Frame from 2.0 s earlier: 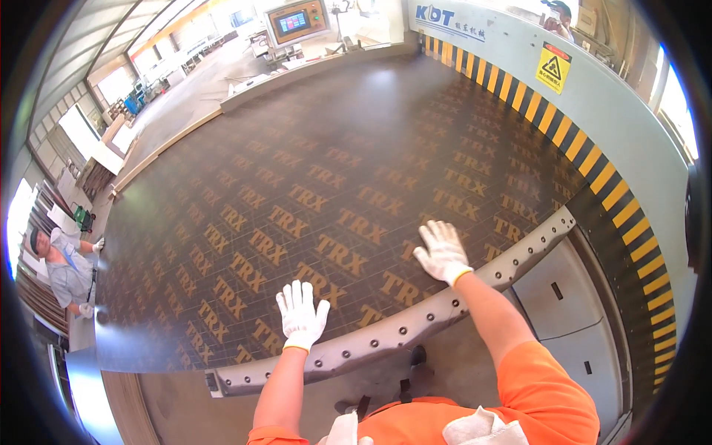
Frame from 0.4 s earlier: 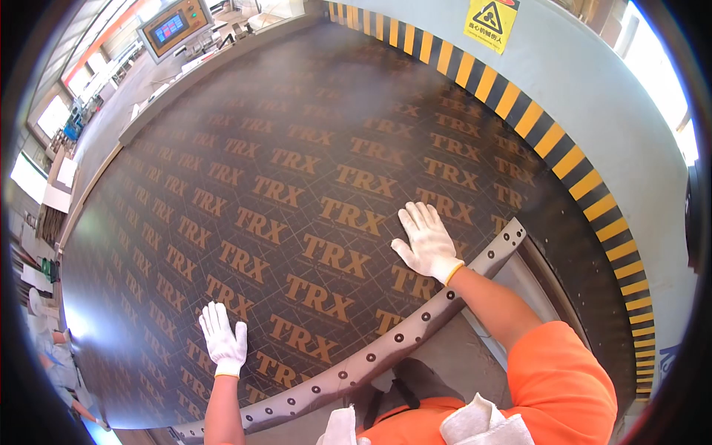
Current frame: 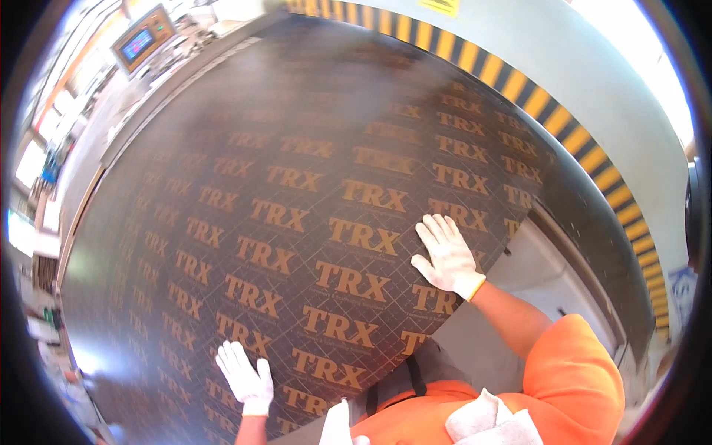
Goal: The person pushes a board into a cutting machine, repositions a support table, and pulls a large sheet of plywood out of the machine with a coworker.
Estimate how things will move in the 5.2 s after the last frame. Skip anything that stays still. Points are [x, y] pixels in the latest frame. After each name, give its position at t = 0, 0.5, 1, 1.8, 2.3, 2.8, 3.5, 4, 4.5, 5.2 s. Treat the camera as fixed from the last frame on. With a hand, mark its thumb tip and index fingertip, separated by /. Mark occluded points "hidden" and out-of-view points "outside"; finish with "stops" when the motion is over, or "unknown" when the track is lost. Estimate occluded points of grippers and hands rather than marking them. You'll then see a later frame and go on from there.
dark TRX-printed plywood sheet: [278, 217] [333, 267] outside hidden hidden hidden hidden hidden hidden hidden
left hand: [261, 363]/[234, 344] [286, 410]/[257, 396] outside unknown
right hand: [418, 258]/[425, 224] [444, 362]/[433, 357] outside unknown

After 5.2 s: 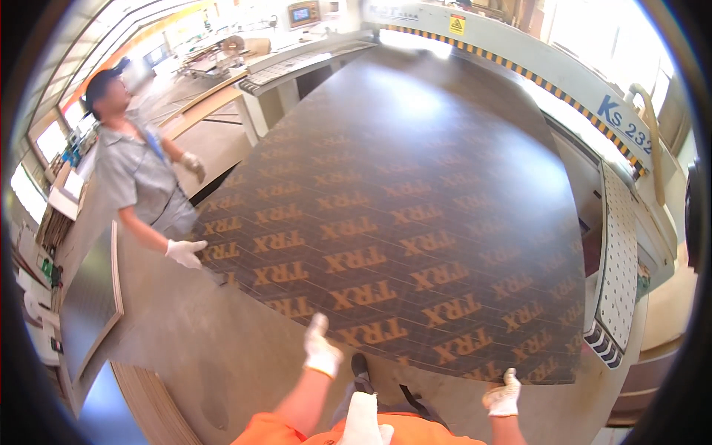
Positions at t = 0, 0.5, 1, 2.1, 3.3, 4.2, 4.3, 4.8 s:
dark TRX-printed plywood sheet: [412, 184] [469, 218] [283, 126] [425, 55] [453, 34] [443, 28] stops
left hand: [328, 317]/[333, 313] [423, 343]/[423, 338] [247, 265]/[254, 263] [471, 95]/[455, 87] [487, 56]/[478, 51] [481, 52]/[472, 48] stops
right hand: [513, 367]/[505, 365] [534, 340]/[523, 339] [308, 276]/[302, 278] [530, 141]/[530, 144] [510, 15]/[510, 16] [456, 21]/[451, 21] [453, 20]/[448, 20] [444, 18]/[439, 17]

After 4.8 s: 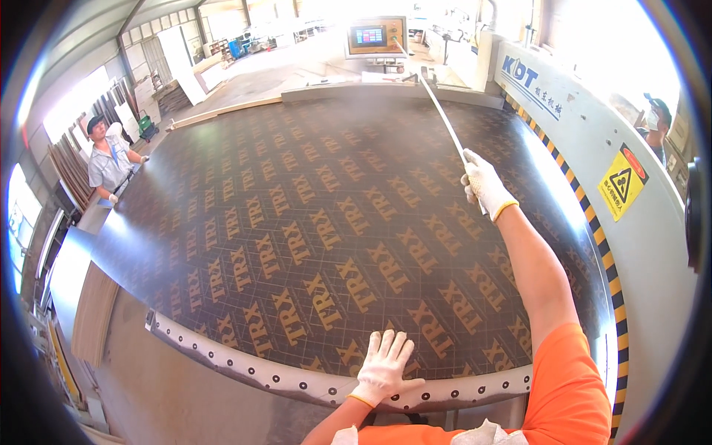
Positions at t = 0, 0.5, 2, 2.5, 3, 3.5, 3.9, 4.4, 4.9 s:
left hand: [421, 378]/[409, 343] [422, 375]/[413, 340] [450, 397]/[444, 364] [403, 432]/[392, 413] outside outside outside outside outside

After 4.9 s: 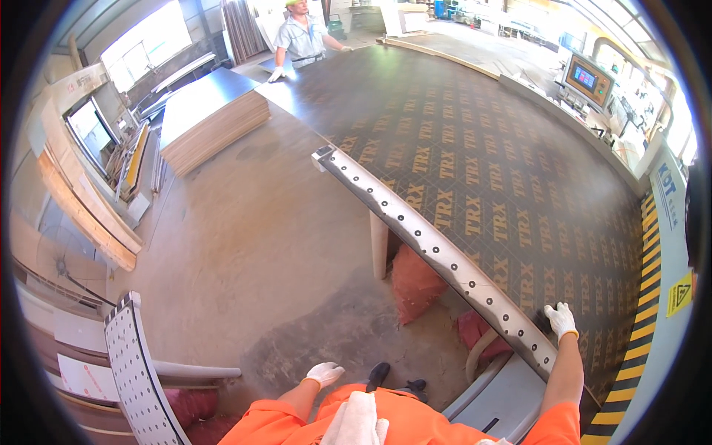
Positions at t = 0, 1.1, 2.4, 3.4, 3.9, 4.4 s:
dark TRX-printed plywood sheet: [462, 161] [462, 161] [462, 161] [580, 213] [612, 239] [621, 261]
left hand: [344, 369]/[340, 369] [355, 361]/[350, 361] [484, 364]/[469, 363] [516, 334]/[506, 336] [572, 347]/[560, 343] [599, 381]/[588, 382]
right hand: [549, 309]/[561, 306] [549, 301]/[560, 300] [610, 290]/[617, 287] [608, 302]/[615, 298] [629, 327]/[634, 321] [642, 360]/[645, 356]

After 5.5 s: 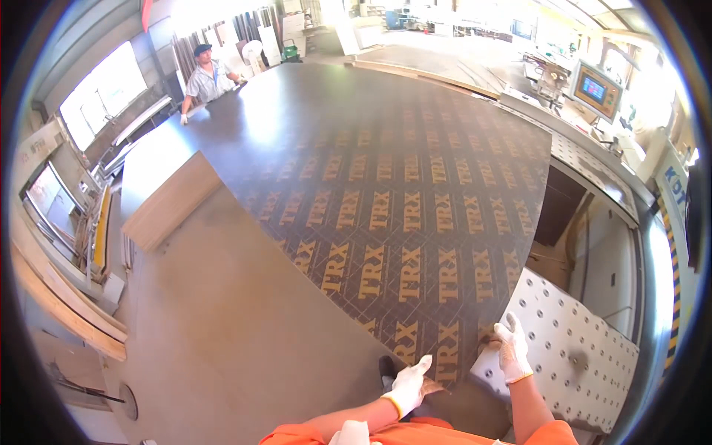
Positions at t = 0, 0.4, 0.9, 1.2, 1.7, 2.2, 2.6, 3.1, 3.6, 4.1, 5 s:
dark TRX-printed plywood sheet: [373, 167] [396, 156] [423, 175] [452, 162] [467, 128] [467, 105] [459, 94] [450, 96] [446, 104] [460, 118] [494, 114]
left hand: [426, 353]/[431, 360] [446, 339]/[447, 349] [469, 347]/[455, 355] [481, 325]/[474, 326] [497, 290]/[490, 302] [507, 246]/[507, 281] [503, 241]/[507, 279] [480, 249]/[491, 281] [471, 226]/[476, 262] [482, 208]/[466, 240] [524, 146]/[513, 161]
right hand: [492, 324]/[501, 310] [522, 252]/[517, 252] [531, 255]/[530, 257] [543, 220]/[539, 221] [550, 153]/[546, 154] [546, 141]/[541, 144] [544, 143]/[541, 147] [543, 144]/[538, 148] [534, 154]/[531, 158] [502, 121]/[501, 107] [518, 102]/[515, 93]

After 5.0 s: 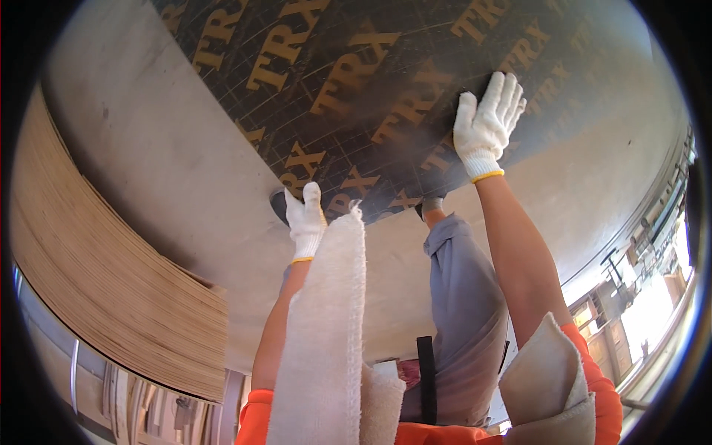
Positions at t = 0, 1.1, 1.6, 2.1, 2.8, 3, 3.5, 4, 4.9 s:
dark TRX-printed plywood sheet: [389, 67] [352, 112] [371, 120] [424, 79] [403, 116] [397, 124] hidden hidden hidden
left hand: [321, 185]/[297, 177] [432, 146]/[395, 138] [466, 173]/[454, 178] [482, 167]/[464, 166] [477, 172]/[423, 164] [472, 169]/[422, 158] [376, 225]/[356, 212] [359, 278]/[354, 274] [290, 329]/[288, 321]
right hand: [470, 95]/[504, 75] [556, 137]/[537, 130] [558, 132]/[534, 130] [573, 127]/[548, 126] [567, 133]/[541, 130] [560, 130]/[536, 129] [504, 170]/[505, 183] [415, 163]/[416, 166] [288, 280]/[291, 273]

